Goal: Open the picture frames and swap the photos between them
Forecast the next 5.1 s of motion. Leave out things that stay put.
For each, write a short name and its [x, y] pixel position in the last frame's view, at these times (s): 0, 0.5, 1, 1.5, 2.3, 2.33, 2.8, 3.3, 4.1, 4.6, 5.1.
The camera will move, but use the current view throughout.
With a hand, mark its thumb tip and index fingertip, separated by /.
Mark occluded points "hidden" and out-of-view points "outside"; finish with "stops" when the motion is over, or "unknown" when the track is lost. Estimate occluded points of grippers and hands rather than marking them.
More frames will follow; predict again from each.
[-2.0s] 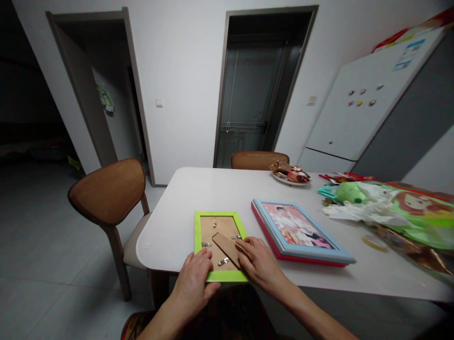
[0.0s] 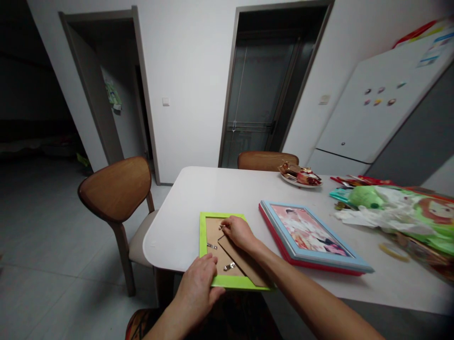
lime green picture frame: [228, 248] [227, 249] [227, 250] [225, 248] [226, 248] [227, 248] [259, 228] [317, 220] [262, 209] [226, 193] [228, 188]
brown backing board with stand: [228, 247] [226, 248] [225, 249] [225, 246] [226, 246] [226, 246] [254, 218] hidden hidden hidden hidden
photo of woman in yellow dress: hidden hidden hidden hidden hidden hidden hidden [317, 218] [261, 208] [225, 192] [229, 187]
light blue picture frame: [308, 233] [308, 233] [308, 233] [308, 233] [308, 233] [308, 233] [308, 233] [308, 233] [263, 232] [226, 213] [226, 197]
red picture frame: [302, 263] [302, 263] [302, 263] [302, 263] [302, 263] [302, 263] [302, 263] [302, 263] [261, 239] [225, 218] [226, 217]
left hand: [219, 290]/[219, 261] [219, 288]/[219, 260] [220, 291]/[220, 263] [216, 289]/[216, 260] [219, 292]/[223, 269] [221, 293]/[226, 272] [256, 254]/[252, 250] [299, 243]/[287, 218] [240, 235]/[237, 215] [208, 217]/[205, 202] [237, 198]/[218, 162]
right hand: [222, 227]/[219, 228] [219, 220]/[221, 220] [219, 219]/[220, 220] [225, 224]/[223, 227] [242, 267]/[231, 252] [244, 261]/[234, 246] [249, 244]/[233, 240] [334, 223]/[324, 219] [281, 219]/[275, 217] [245, 196]/[246, 194] [237, 200]/[242, 164]

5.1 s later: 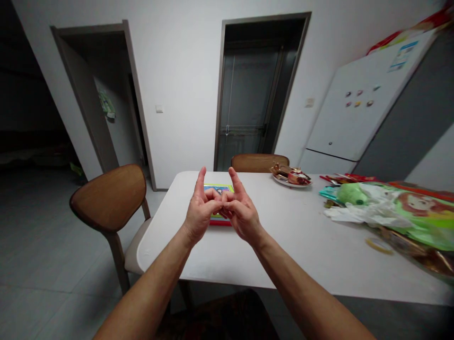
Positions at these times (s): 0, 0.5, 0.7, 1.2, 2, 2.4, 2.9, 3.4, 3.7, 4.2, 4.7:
lime green picture frame: [217, 192] [217, 192] [217, 192] [218, 210] [230, 270] [225, 268] [228, 264] [228, 264] [225, 264] [225, 265] [226, 251]
brown backing board with stand: hidden hidden hidden hidden [230, 266] [224, 264] [228, 261] [227, 261] [226, 255] [223, 264] [225, 251]
photo of woman in yellow dress: [217, 191] [217, 191] [217, 191] [218, 208] hidden hidden hidden hidden hidden hidden hidden
left hand: [224, 203]/[206, 169] [195, 184]/[209, 209] [193, 187]/[210, 211] [209, 220]/[210, 219] [252, 315]/[264, 297] [257, 304]/[259, 286] [262, 311]/[256, 276] [206, 270]/[202, 249] [203, 271]/[202, 249] [203, 268]/[202, 247] [206, 256]/[205, 237]
right hand: [224, 205]/[229, 169] [228, 183]/[227, 207] [220, 185]/[219, 208] [214, 236]/[210, 226] [254, 259]/[244, 246] [247, 255]/[240, 241] [251, 254]/[243, 241] [244, 247]/[240, 242] [210, 258]/[210, 259] [215, 239]/[214, 241] [220, 225]/[218, 223]

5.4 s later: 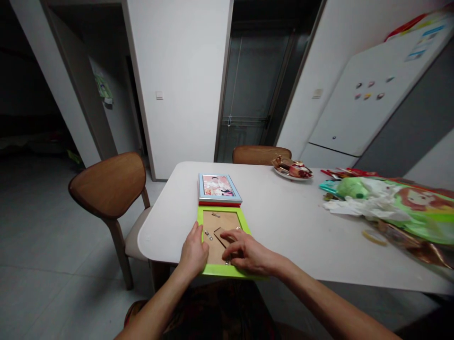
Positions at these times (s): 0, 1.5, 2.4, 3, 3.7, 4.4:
lime green picture frame: [226, 239] [229, 243] [238, 242] stops
brown backing board with stand: [223, 238] [171, 239] [165, 238] stops
photo of woman in yellow dress: hidden [229, 242] [200, 230] [202, 240] [203, 208] [239, 240]
left hand: [203, 244]/[203, 225] [158, 235]/[157, 234] [189, 242]/[186, 219] [182, 258]/[182, 241] [195, 237]/[200, 223] [226, 273]/[228, 251]
right hand: [233, 262]/[224, 260] [251, 239]/[249, 222] [256, 232]/[256, 216] [258, 234]/[257, 223] [220, 219]/[218, 212] [251, 228]/[242, 221]

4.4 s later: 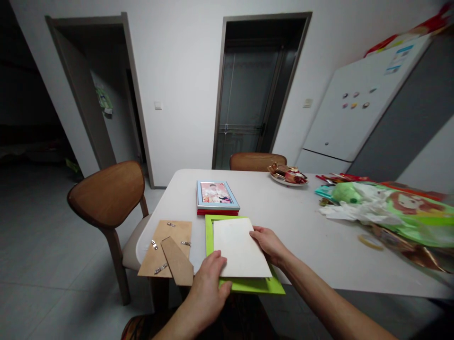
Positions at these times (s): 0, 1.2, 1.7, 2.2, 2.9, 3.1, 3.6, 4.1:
lime green picture frame: [236, 253] [231, 248] stops
brown backing board with stand: [169, 248] [169, 248] [169, 245] [222, 246] [234, 246] [233, 244] [230, 251] [230, 246]
photo of woman in yellow dress: [238, 247] [229, 247] [231, 246] [231, 246] hidden hidden hidden hidden
left hand: [226, 283]/[227, 260] [209, 279]/[216, 260] [153, 273]/[158, 253] [218, 274]/[219, 259] [227, 289]/[226, 275] [227, 288]/[225, 272] [223, 288]/[223, 266] [222, 287]/[222, 262]
right hand: [249, 235]/[241, 228] [240, 234]/[243, 226] [172, 276]/[172, 251] [250, 265]/[236, 252] [251, 244]/[243, 238] [248, 240]/[243, 242] [241, 259]/[235, 252] [226, 262]/[218, 255]

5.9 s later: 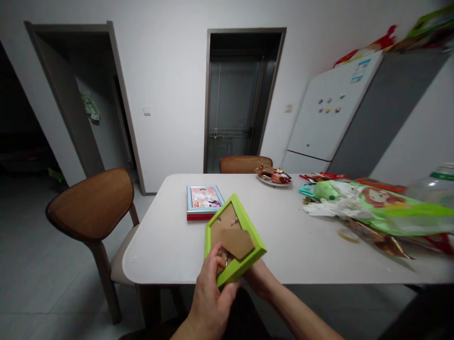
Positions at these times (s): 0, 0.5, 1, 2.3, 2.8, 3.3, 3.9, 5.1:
lime green picture frame: [232, 240] [263, 236] [278, 235] [277, 239] stops
photo of woman in yellow dress: hidden [262, 234] [277, 234] [276, 237] stops
light blue picture frame: [205, 198] [205, 198] [205, 198] [212, 235] [208, 258] stops
brown backing board with stand: hidden hidden hidden [210, 232] [208, 256] [208, 257] [206, 250] [206, 259]
left hand: [230, 283]/[231, 272] [247, 252]/[237, 228] [268, 263]/[267, 243] [216, 264]/[218, 239] [229, 294]/[237, 280] [195, 283]/[193, 260] [192, 282]/[186, 255] [193, 280]/[188, 255]
right hand: [233, 246]/[226, 244] [276, 236]/[273, 228] [291, 230]/[287, 227] [232, 217]/[223, 211] [230, 254]/[223, 242] [225, 247]/[219, 246] [187, 257]/[188, 259] [207, 254]/[198, 249]

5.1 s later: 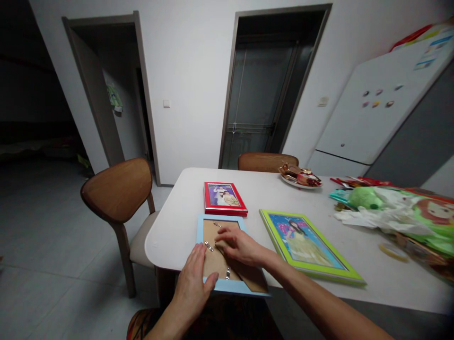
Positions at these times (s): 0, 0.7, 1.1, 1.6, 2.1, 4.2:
light blue picture frame: [228, 253] [227, 252] [227, 255] [229, 250] [237, 249] [241, 254]
brown backing board with stand: [226, 253] [227, 250] [226, 241] [176, 244] [170, 247] [170, 247]
pink portrait photo: hidden hidden hidden [229, 248] [236, 245] [201, 247]
left hand: [211, 272]/[207, 246] [210, 272]/[207, 246] [213, 260]/[207, 238] [163, 242]/[164, 236] [224, 269]/[222, 242] [189, 303]/[194, 290]
right hand: [226, 248]/[216, 242] [229, 262]/[227, 249] [233, 251]/[228, 238] [249, 244]/[248, 228] [255, 239]/[257, 220] [239, 274]/[231, 268]

